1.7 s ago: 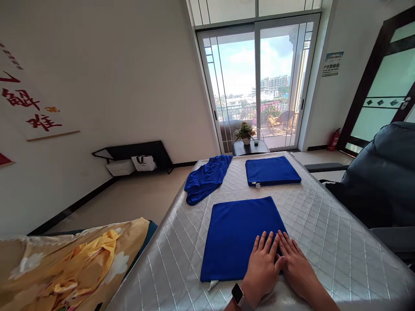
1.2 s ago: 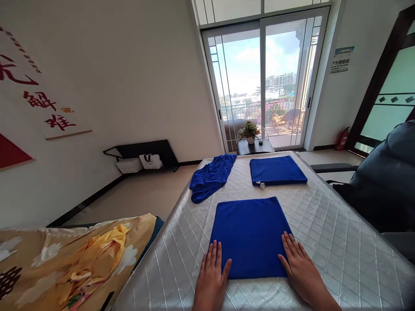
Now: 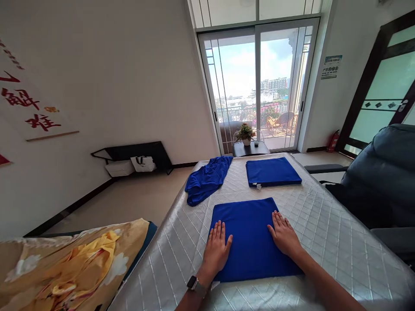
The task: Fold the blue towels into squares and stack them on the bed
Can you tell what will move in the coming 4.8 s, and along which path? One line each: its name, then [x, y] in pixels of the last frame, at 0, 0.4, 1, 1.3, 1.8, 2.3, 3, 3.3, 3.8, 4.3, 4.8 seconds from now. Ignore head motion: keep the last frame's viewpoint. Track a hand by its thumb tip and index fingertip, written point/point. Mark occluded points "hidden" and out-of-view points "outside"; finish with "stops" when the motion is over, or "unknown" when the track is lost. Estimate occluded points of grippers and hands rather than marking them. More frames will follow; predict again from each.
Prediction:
left hand: [232, 237]/[226, 223] [221, 240]/[215, 227] [253, 224]/[248, 212] [271, 211]/[266, 201] [223, 211]/[217, 204] [212, 207]/[213, 201] [228, 214]/[223, 204] [229, 213]/[223, 204] [274, 209]/[271, 200] [227, 210]/[221, 202] [227, 210]/[221, 202]
right hand: [268, 226]/[273, 213] [264, 211]/[267, 203] [265, 209]/[267, 200] [268, 212]/[266, 201] [265, 209]/[267, 200] [268, 208]/[269, 199] [265, 208]/[268, 199] [265, 208]/[268, 199] [270, 212]/[267, 200] [266, 209]/[268, 199] [266, 209]/[268, 199]

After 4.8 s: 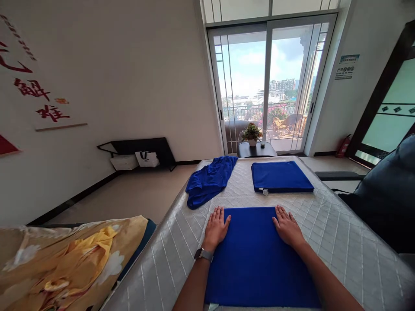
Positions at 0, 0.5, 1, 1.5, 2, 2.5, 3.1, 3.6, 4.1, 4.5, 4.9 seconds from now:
left hand: [230, 217]/[224, 207] [224, 213]/[221, 207] [215, 212]/[216, 210] [215, 208]/[216, 205] [216, 208]/[218, 207] [229, 215]/[227, 206] [227, 214]/[222, 205] [236, 212]/[229, 204] [267, 219]/[261, 208] [226, 220]/[219, 211] [225, 221]/[219, 211]
right hand: [274, 218]/[276, 207] [280, 212]/[280, 205] [280, 206]/[281, 206] [281, 204]/[279, 203] [282, 204]/[279, 203] [270, 216]/[272, 205] [272, 216]/[275, 206] stops

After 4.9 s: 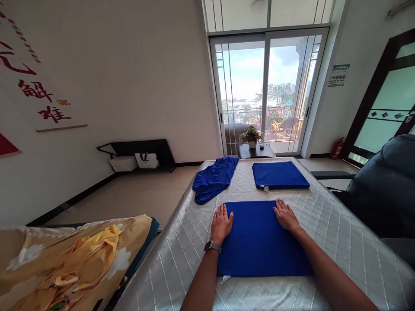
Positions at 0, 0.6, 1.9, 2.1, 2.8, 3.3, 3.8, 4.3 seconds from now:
left hand: [232, 213]/[225, 205] [231, 214]/[224, 205] [232, 231]/[223, 219] [232, 231]/[222, 219] [283, 255]/[276, 232] [231, 265]/[221, 245] [294, 259]/[287, 236] [228, 264]/[218, 246]
right hand: [275, 209]/[277, 201] [276, 222]/[278, 211] [279, 225]/[280, 213] [283, 240]/[284, 225] [287, 243]/[285, 228] [287, 246]/[286, 230] [290, 261]/[286, 243] [289, 259]/[287, 242]

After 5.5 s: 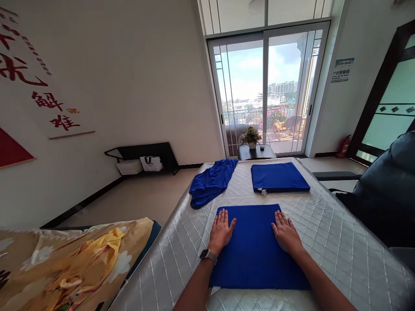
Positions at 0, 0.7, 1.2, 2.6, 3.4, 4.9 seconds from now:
left hand: [236, 221]/[228, 212] [229, 224]/[224, 213] [227, 223]/[223, 213] [229, 213]/[221, 206] [230, 212]/[220, 205] [227, 222]/[219, 213]
right hand: [273, 225]/[275, 213] [268, 215]/[271, 205] unknown

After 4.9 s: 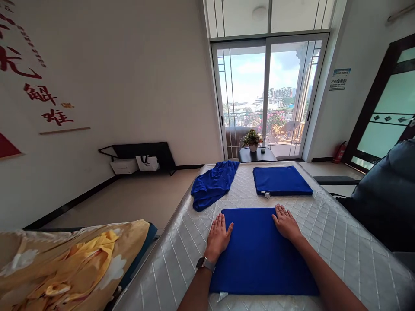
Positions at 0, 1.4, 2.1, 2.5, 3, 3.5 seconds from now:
left hand: [233, 224]/[223, 215] [235, 215]/[227, 208] [235, 216]/[226, 208] [236, 214]/[228, 206] [274, 233]/[266, 220] [231, 237]/[223, 224]
right hand: [275, 217]/[277, 207] [276, 216]/[277, 206] [277, 225]/[279, 213] [278, 228]/[280, 216] stops

